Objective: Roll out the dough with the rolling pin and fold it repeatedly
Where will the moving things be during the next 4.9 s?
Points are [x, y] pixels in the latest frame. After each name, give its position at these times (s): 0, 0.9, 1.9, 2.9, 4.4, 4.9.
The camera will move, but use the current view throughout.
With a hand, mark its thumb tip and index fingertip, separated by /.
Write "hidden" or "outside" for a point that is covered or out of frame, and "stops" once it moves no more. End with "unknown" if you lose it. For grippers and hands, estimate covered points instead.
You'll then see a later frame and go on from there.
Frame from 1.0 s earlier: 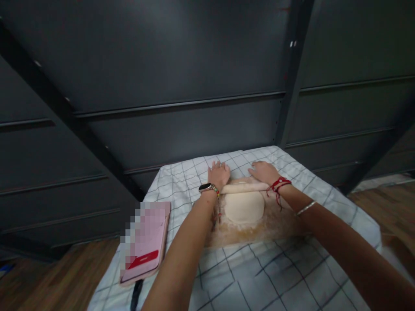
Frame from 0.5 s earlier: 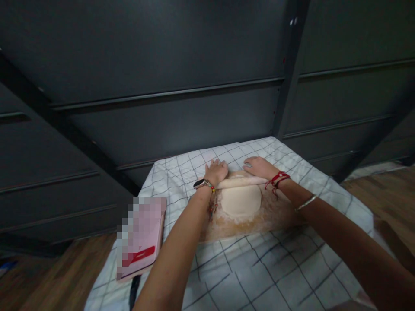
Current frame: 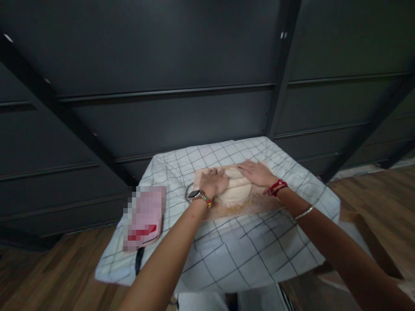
wooden rolling pin: [235, 182] [241, 203] [229, 167] [231, 176] hidden [231, 169]
left hand: [224, 175]/[224, 172] [232, 207]/[232, 195] [214, 155]/[213, 152] [218, 174]/[217, 170] unknown
right hand: [242, 171]/[236, 167] [257, 208]/[253, 198] [233, 154]/[233, 153] [240, 175]/[244, 173] unknown

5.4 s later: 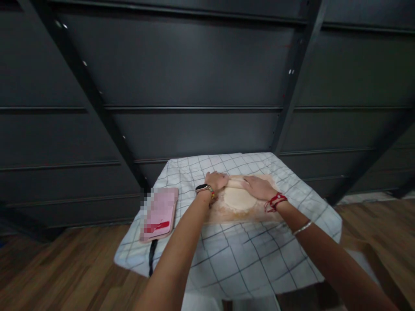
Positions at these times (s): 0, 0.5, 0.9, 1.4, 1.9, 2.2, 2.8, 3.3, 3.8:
wooden rolling pin: [237, 184] [233, 195] [235, 189] [239, 183] [241, 178] [241, 181] [236, 189] [234, 189] [238, 182]
left hand: [228, 179]/[225, 176] [223, 193]/[222, 187] [227, 183]/[227, 178] [230, 169]/[231, 166] unknown
right hand: [242, 183]/[243, 181] [241, 210]/[242, 194] [243, 196]/[245, 185] [245, 176]/[245, 172] [248, 170]/[247, 167] [248, 177]/[246, 177] [244, 196]/[246, 189] [242, 187]/[245, 187] [244, 176]/[244, 176]

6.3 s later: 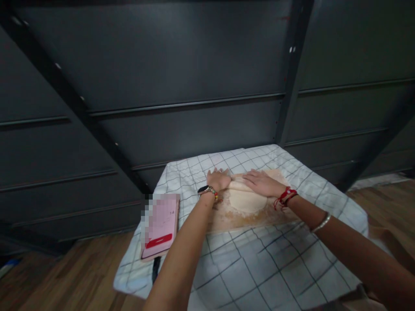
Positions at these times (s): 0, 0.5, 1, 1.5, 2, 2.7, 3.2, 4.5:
wooden rolling pin: [241, 187] [237, 195] [238, 199] [244, 188] [238, 193] [240, 197] [242, 187] [238, 205]
left hand: [230, 181]/[229, 174] [224, 189]/[226, 191] [230, 183]/[231, 179] [232, 170]/[231, 168] [231, 180]/[231, 179] [229, 188]/[231, 181] [224, 171]/[222, 164] [223, 196]/[225, 189]
right hand: [244, 183]/[240, 179] [245, 202]/[237, 192] [247, 213]/[238, 198] [245, 178]/[242, 177] [245, 190]/[241, 183] [248, 198]/[245, 190] [244, 176]/[242, 171] [250, 218]/[248, 201]

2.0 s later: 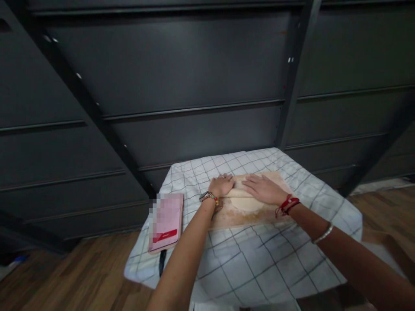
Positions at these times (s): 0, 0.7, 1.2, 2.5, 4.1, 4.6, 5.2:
wooden rolling pin: [239, 194] [241, 198] [243, 188] [239, 205] [245, 198] [243, 203] [242, 189]
left hand: [232, 181]/[233, 181] [231, 189]/[233, 182] [226, 173]/[225, 167] [225, 196]/[227, 190] [232, 188]/[233, 183] [229, 192]/[228, 194] unknown
right hand: [246, 190]/[242, 185] [248, 198]/[246, 191] [245, 178]/[243, 173] [250, 217]/[248, 201] [258, 205]/[248, 198] [252, 205]/[248, 190] [243, 173]/[243, 170]

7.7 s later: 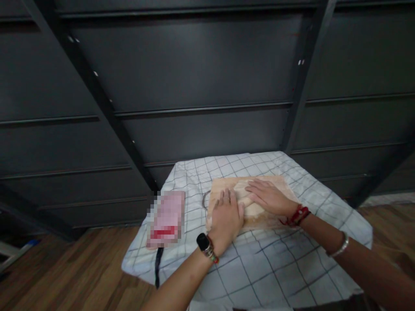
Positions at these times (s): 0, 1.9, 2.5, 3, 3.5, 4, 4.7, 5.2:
wooden rolling pin: [244, 202] [235, 192] [248, 199] [245, 182] [246, 182] [248, 188] [249, 198] [247, 194]
left hand: [241, 204]/[235, 191] [226, 189]/[220, 185] [249, 213]/[246, 193] [238, 169]/[236, 163] [239, 171]/[238, 171] unknown
right hand: [251, 197]/[245, 190] [229, 177]/[227, 176] [259, 200]/[254, 189] [248, 172]/[245, 171] [249, 175]/[246, 173] [252, 187]/[253, 183] [259, 192]/[255, 192] [252, 181]/[248, 181]

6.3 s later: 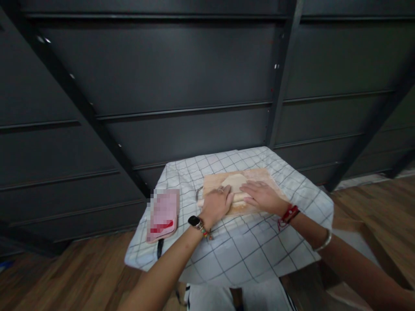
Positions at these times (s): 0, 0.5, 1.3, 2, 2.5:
wooden rolling pin: [237, 197] [235, 187] [237, 198] [234, 185] [235, 196]
left hand: [233, 193]/[231, 190] [231, 177]/[231, 179] [235, 197]/[233, 189] [230, 173]/[228, 175] [239, 200]/[230, 192]
right hand: [244, 198]/[240, 189] [239, 180]/[235, 177] [243, 201]/[239, 191] [236, 174]/[234, 173] [242, 200]/[241, 192]

